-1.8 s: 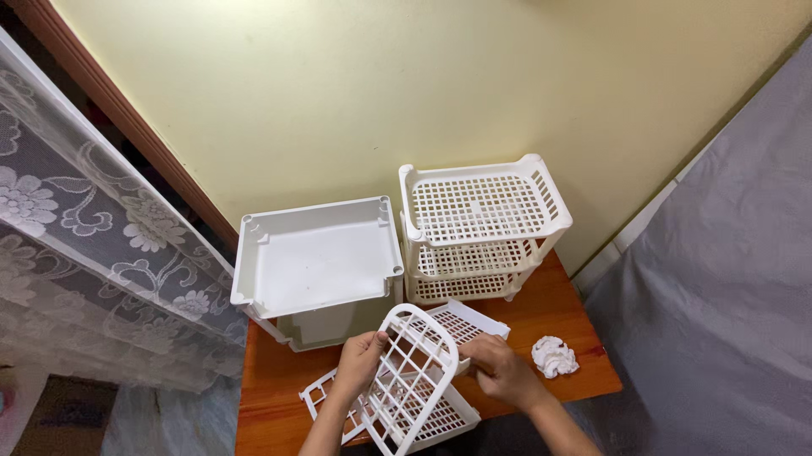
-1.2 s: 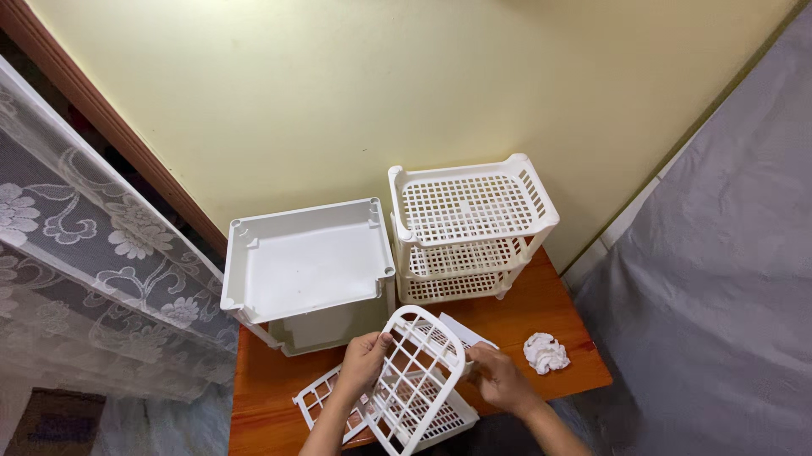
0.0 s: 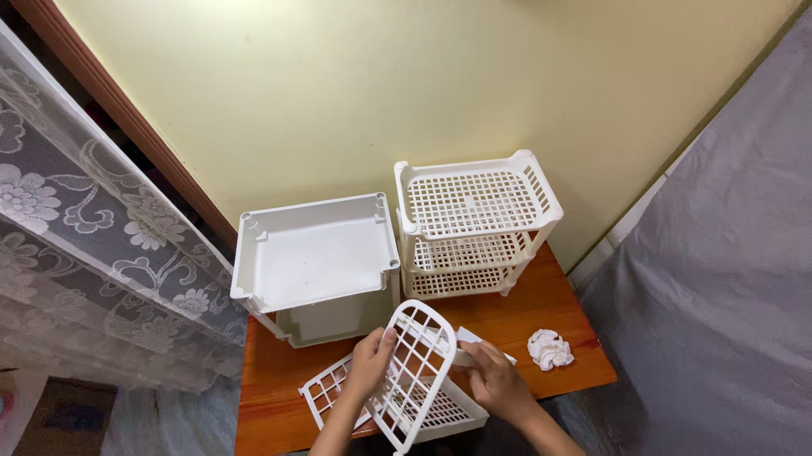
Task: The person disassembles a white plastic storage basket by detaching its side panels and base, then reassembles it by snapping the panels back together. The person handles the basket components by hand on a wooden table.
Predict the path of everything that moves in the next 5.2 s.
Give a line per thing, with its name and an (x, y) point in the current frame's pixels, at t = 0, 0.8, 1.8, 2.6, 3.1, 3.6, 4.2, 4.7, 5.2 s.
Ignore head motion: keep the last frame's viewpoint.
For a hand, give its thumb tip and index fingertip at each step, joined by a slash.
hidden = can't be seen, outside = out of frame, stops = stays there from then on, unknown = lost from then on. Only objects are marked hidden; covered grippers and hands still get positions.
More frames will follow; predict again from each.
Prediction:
white rounded lattice side panel: (410, 374) (415, 360) (409, 359) (401, 358) (416, 359) (414, 371) (413, 379) stops
white rectangular mesh tray: (457, 351) (462, 343) (461, 341) (455, 342) (457, 337) (452, 339) (459, 356) (464, 363) (467, 365)
white rectangular mesh tray: (439, 409) (435, 407) (435, 407) (433, 414) (424, 407) (422, 396) (420, 396) stops
left hand: (393, 331)/(399, 342) (426, 408)/(379, 325) (422, 402)/(392, 330) (413, 398)/(386, 334) (428, 403)/(395, 327) (389, 323)/(390, 342) (400, 328)/(393, 346) stops
right hand: (472, 369)/(459, 342) (474, 370)/(463, 353) (470, 368)/(458, 351) (458, 370)/(443, 339) (468, 371)/(453, 351) (464, 382)/(453, 365) (455, 304)/(441, 308) (426, 325)/(421, 329) (425, 326)/(425, 334)

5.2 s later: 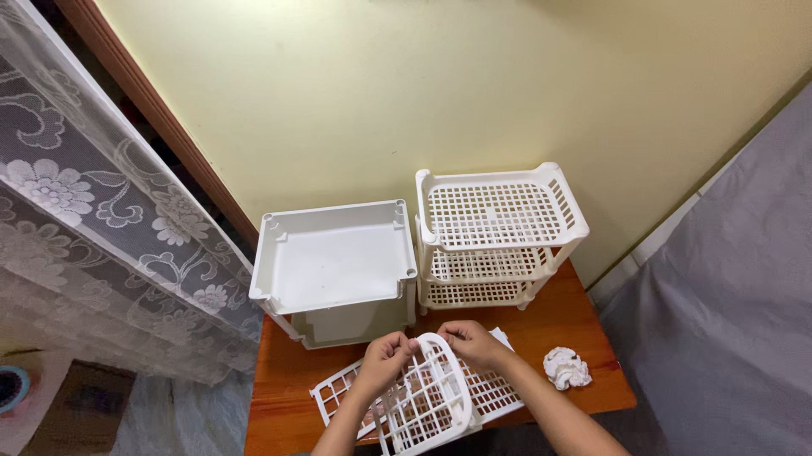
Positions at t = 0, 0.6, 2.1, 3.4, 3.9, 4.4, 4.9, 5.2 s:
white rounded lattice side panel: (424, 396) (426, 395) (434, 401) (422, 405) (374, 393) (370, 389) (357, 400) (333, 409)
white rectangular mesh tray: (478, 383) (475, 383) (488, 387) (493, 382) (532, 372) (525, 367) (497, 365) (479, 358)
white rectangular mesh tray: (422, 412) (424, 410) (426, 415) (410, 414) (398, 403) (402, 399) (396, 401) (379, 407)
left hand: (414, 340)/(409, 357) (420, 334)/(413, 355) (430, 342)/(412, 365) (420, 345)/(402, 366) (360, 328)/(356, 354) (352, 327)/(357, 350) (337, 341)/(345, 361) (310, 352)/(325, 365)
right hand: (437, 339)/(437, 347) (430, 342)/(429, 346) (442, 344)/(462, 355) (441, 342)/(470, 354) (501, 312)/(494, 326) (496, 311)/(488, 322) (498, 307)/(495, 319) (511, 328)/(506, 335)

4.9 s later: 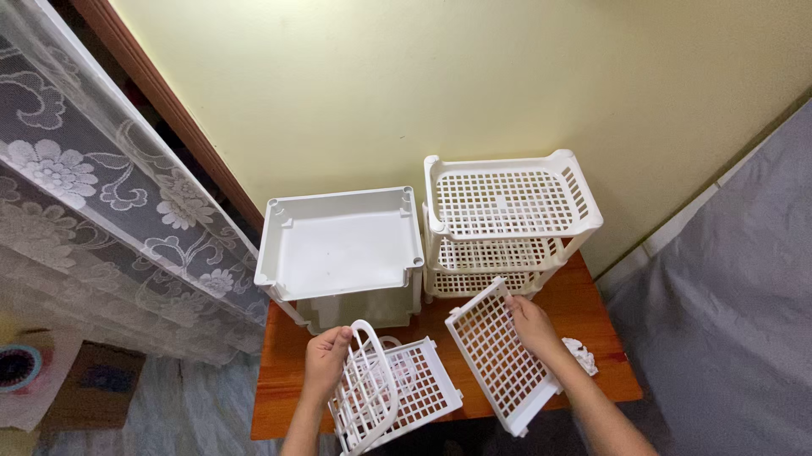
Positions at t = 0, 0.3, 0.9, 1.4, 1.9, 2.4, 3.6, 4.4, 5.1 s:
white rounded lattice side panel: (364, 388) (341, 396) (294, 406) (260, 414) (239, 443) outside (424, 385) (474, 359) (476, 359)
white rectangular mesh tray: (505, 356) (487, 348) (461, 365) (394, 375) (373, 370) (359, 368) (373, 383) stops
white rectangular mesh tray: (403, 390) (386, 395) (347, 389) (323, 391) (302, 410) (296, 431) (410, 398) (416, 377) (418, 390)
left hand: (345, 328)/(352, 349) (318, 339)/(333, 352) (259, 354)/(277, 367) (220, 365)/(243, 379) (191, 398)/(214, 412) (179, 427)/(204, 442) (406, 328)/(401, 351) (400, 332)/(416, 329) (417, 337)/(417, 342)
right hand: (509, 298)/(504, 310) (520, 319)/(515, 326) (489, 374)/(486, 372) (420, 384)/(416, 383) (411, 380)/(405, 387) (408, 379)/(405, 394) (471, 365)/(449, 365) (539, 336)/(517, 336) (523, 334)/(506, 334)

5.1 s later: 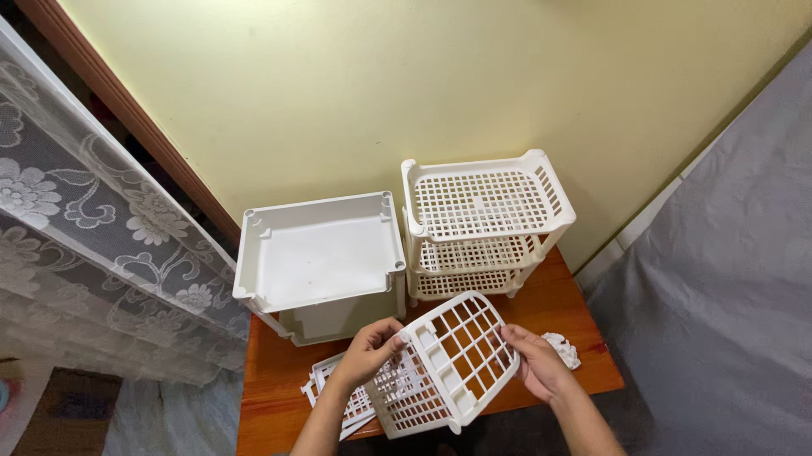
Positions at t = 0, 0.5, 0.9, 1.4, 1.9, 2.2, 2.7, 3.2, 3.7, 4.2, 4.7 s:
white rounded lattice side panel: (464, 356) (463, 374) (465, 377) (468, 378) (469, 369) (473, 364) (465, 352) (458, 349) (460, 345) (454, 352) (462, 347)
white rectangular mesh tray: (409, 391) (400, 394) (391, 395) (392, 398) (402, 404) (396, 399) (369, 397) (352, 397) (345, 396) (339, 415) (364, 414)
left hand: (404, 338)/(405, 344) (405, 343)/(405, 349) (406, 339)/(403, 348) (414, 343)/(411, 354) (421, 348)/(423, 354) (414, 344)/(404, 356) (374, 343)/(370, 354) (343, 344)/(346, 357) (329, 343)/(335, 354) (351, 337)/(363, 357) (398, 341)/(408, 338)
right hand: (508, 328)/(492, 329) (472, 314)/(459, 305) (459, 320)/(462, 331) (454, 322)/(460, 336) (465, 309)/(473, 323) (470, 307)/(476, 321) (470, 304)/(471, 317) (465, 303)/(469, 316) (472, 301)/(474, 315) (467, 310)/(469, 321) (470, 303)/(468, 308)

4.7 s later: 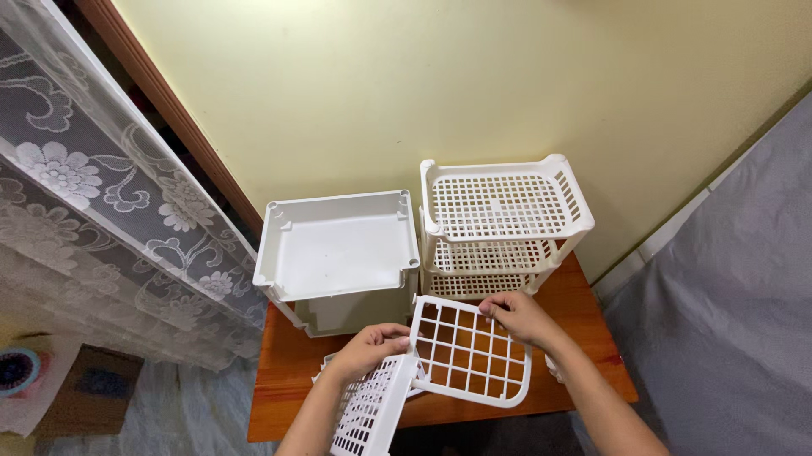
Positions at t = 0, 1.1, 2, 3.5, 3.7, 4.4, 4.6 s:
white rounded lattice side panel: (471, 351) (455, 343) (369, 364) (354, 361) (352, 362) (345, 366) (344, 365)
white rectangular mesh tray: (369, 409) (365, 408) (271, 437) (262, 452) (265, 449) (270, 435) (276, 433)
left hand: (407, 340)/(417, 338) (394, 342)/(402, 337) (228, 386)/(251, 393) (205, 417)/(227, 413) (206, 415)/(227, 411) (212, 405)/(235, 402) (218, 403)/(243, 399)
right hand: (482, 308)/(479, 313) (515, 344)/(503, 342) (434, 346)/(428, 350) (417, 350)/(424, 350) (412, 353)/(420, 353) (406, 359)/(411, 357) (407, 356)/(412, 354)

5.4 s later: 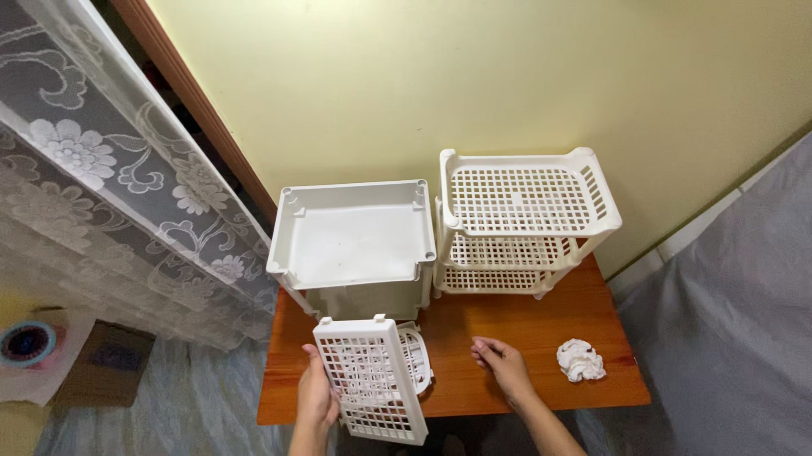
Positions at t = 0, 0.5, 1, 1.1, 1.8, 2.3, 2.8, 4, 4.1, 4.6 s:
white rectangular mesh tray: (372, 381) (429, 363) (447, 357) (446, 355) (464, 355) (452, 356) (417, 353) (381, 365) stops
left hand: (306, 349)/(342, 346) (362, 333)/(400, 334) (381, 331)/(418, 332) (383, 331)/(418, 331) (413, 336)/(420, 335) (401, 345)/(407, 334) (360, 349)/(359, 348) (336, 366)/(333, 364) (336, 365)/(334, 364) (337, 361)/(327, 367)
right hand: (480, 344)/(474, 341) (511, 359)/(494, 354) (497, 374)/(486, 360) (495, 378)/(488, 362) (505, 401)/(494, 384) (524, 344)/(519, 329) (478, 342)/(472, 331) (421, 350)/(420, 338) (421, 349)/(421, 336) (411, 334)/(430, 328)

